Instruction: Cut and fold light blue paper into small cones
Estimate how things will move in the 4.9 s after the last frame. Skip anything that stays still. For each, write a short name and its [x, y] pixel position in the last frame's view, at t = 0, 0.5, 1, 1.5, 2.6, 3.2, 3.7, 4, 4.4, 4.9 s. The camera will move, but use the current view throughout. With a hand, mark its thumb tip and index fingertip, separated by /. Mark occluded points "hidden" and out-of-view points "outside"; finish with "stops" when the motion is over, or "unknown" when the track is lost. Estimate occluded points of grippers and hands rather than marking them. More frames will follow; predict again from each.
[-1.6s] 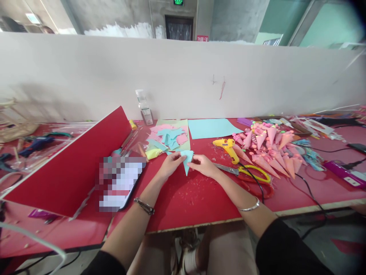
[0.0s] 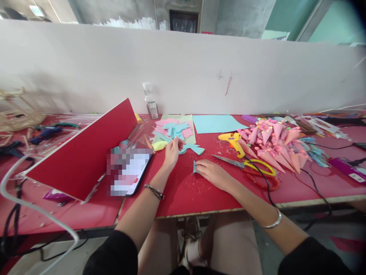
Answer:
light blue paper piece: [195, 167] [196, 168] [197, 170] [202, 178] [210, 177] [196, 142] [196, 144] stops
left hand: [178, 135]/[185, 145] [179, 135]/[185, 146] [178, 135]/[186, 146] [179, 135]/[185, 146] [166, 153]/[168, 144] [200, 145]/[199, 146] [192, 143]/[188, 151] [189, 141]/[190, 147] [184, 139]/[185, 143] [178, 137]/[181, 141]
right hand: [198, 172]/[195, 174] [198, 172]/[194, 173] [201, 175]/[197, 176] [208, 182]/[202, 182] [213, 178]/[208, 178] [200, 142]/[197, 145] [197, 145]/[195, 147] stops

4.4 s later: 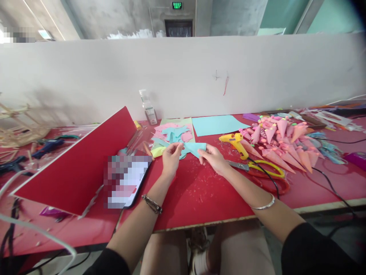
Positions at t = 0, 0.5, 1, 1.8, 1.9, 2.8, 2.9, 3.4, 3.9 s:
light blue paper piece: [196, 149] [196, 149] [197, 147] [199, 146] [199, 147] [203, 149] [203, 150] [201, 150] [197, 149]
left hand: [182, 144]/[183, 148] [175, 142]/[179, 146] [189, 147]/[189, 155] [189, 148]/[195, 161] [191, 149]/[194, 162] [202, 159]/[200, 165] [202, 158]/[199, 166] [201, 158]/[200, 165] [199, 157]/[195, 162]
right hand: [198, 150]/[196, 151] [198, 150]/[196, 152] [201, 146]/[202, 151] [200, 146]/[201, 156] [200, 147]/[201, 157] [198, 150]/[203, 161] [197, 151]/[201, 162] [200, 147]/[203, 164] [199, 149]/[201, 146]

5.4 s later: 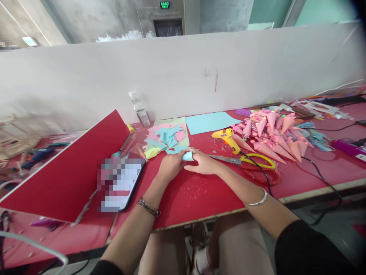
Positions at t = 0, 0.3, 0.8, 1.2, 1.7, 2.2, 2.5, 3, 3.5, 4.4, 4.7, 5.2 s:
yellow and red handled scissors: [242, 161] [242, 161] [242, 161] [242, 161] [242, 161] [242, 161] [243, 161] [227, 168] [224, 168] [203, 164] [202, 165] [203, 167]
light blue paper piece: [188, 156] [186, 161] [184, 161] [184, 156] [190, 160] [227, 162] [230, 161] [213, 165] [176, 183] [154, 141] [157, 142] [162, 147]
left hand: [183, 162]/[183, 156] [186, 165]/[187, 158] [185, 164]/[188, 160] [189, 160]/[190, 157] [191, 162]/[191, 162] [226, 168]/[227, 161] [226, 161]/[228, 161] [216, 171]/[219, 162] [176, 179]/[176, 191] [155, 138]/[156, 148] [156, 139]/[157, 149] [163, 145]/[162, 157]
right hand: [185, 168]/[181, 159] [184, 173]/[181, 166] [187, 172]/[183, 167] [187, 158]/[186, 158] [248, 167]/[244, 161] [271, 167]/[264, 162] [277, 160]/[272, 156] [249, 171]/[243, 163] [231, 176]/[229, 170] [203, 179]/[208, 173] [204, 183]/[207, 174] [203, 186]/[208, 175]

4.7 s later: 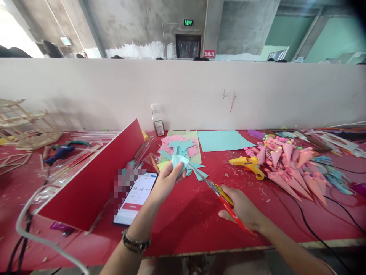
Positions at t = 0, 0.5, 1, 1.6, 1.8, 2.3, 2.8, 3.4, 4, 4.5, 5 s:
yellow and red handled scissors: [217, 190] [220, 193] [221, 196] [222, 189] [221, 192] [216, 195] [220, 195] [234, 196] [236, 197] [238, 199] [238, 191]
light blue paper piece: [180, 163] [181, 171] [181, 178] [193, 170] [190, 172] [186, 181] [192, 190] [205, 216] stops
light blue paper piece: hidden hidden hidden hidden hidden hidden hidden hidden [193, 164] [195, 164] [185, 151]
left hand: [182, 162]/[180, 171] [187, 169]/[184, 180] [188, 175]/[182, 189] [144, 183]/[147, 178] [164, 181]/[168, 171] [183, 176]/[180, 185] [190, 184]/[183, 195] [199, 173]/[199, 168] [182, 156]/[185, 150] [191, 166]/[193, 167] [187, 155]/[185, 161]
right hand: [220, 212]/[223, 202] [220, 216]/[225, 203] [222, 216]/[225, 206] [222, 205]/[230, 205] [219, 208]/[227, 206] [216, 215]/[221, 208] [219, 207]/[230, 210] [233, 206]/[241, 211] [236, 210]/[245, 213] [238, 213]/[243, 215] [238, 206]/[241, 209]

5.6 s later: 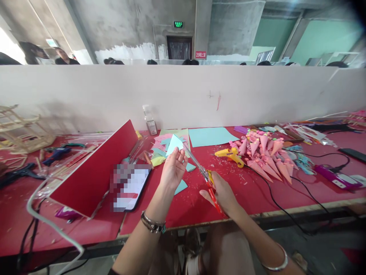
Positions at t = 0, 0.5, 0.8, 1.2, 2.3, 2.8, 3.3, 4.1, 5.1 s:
yellow and red handled scissors: [208, 178] [209, 180] [210, 177] [210, 177] [200, 170] [190, 150] [201, 153] [217, 169] [211, 173]
light blue paper piece: [175, 145] [178, 146] [181, 148] [181, 149] [172, 150] [169, 166] [164, 188] stops
light blue paper piece: [190, 167] [190, 167] [190, 167] [190, 167] [190, 167] [190, 167] [190, 167] [182, 144] [183, 147]
left hand: [178, 148]/[178, 151] [182, 149]/[181, 153] [188, 151]/[188, 153] [189, 151]/[188, 153] [180, 149]/[179, 152] [171, 149]/[170, 149] [182, 163]/[189, 161] [183, 144]/[181, 146] [185, 148]/[181, 155]
right hand: [203, 190]/[208, 183] [204, 189]/[211, 186] [205, 185]/[212, 187] [205, 185]/[213, 188] [194, 171]/[201, 179] [188, 147]/[193, 158] [201, 152]/[202, 166] [212, 179]/[217, 176] [206, 183]/[213, 181]

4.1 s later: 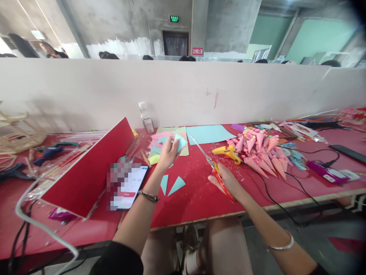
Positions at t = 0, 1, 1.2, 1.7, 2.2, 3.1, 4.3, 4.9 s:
yellow and red handled scissors: [214, 167] [208, 170] [208, 170] [207, 170] [204, 172] [190, 150] [197, 160] [201, 163]
light blue paper piece: [180, 142] [180, 145] [180, 146] [181, 152] [179, 153] [173, 177] stops
light blue paper piece: hidden hidden hidden hidden hidden [167, 163] [188, 170] [192, 175]
left hand: [181, 141]/[179, 144] [183, 146]/[179, 153] [186, 147]/[180, 155] [183, 151]/[177, 159] [184, 152]/[183, 158] [171, 171]/[170, 168] [187, 180]/[186, 181] [160, 175]/[158, 167]
right hand: [210, 176]/[215, 173] [204, 180]/[211, 178] [203, 179]/[210, 179] [203, 181]/[211, 180] [198, 179]/[208, 182] [186, 145]/[191, 155] [187, 174]/[193, 170] [195, 178]/[199, 174]

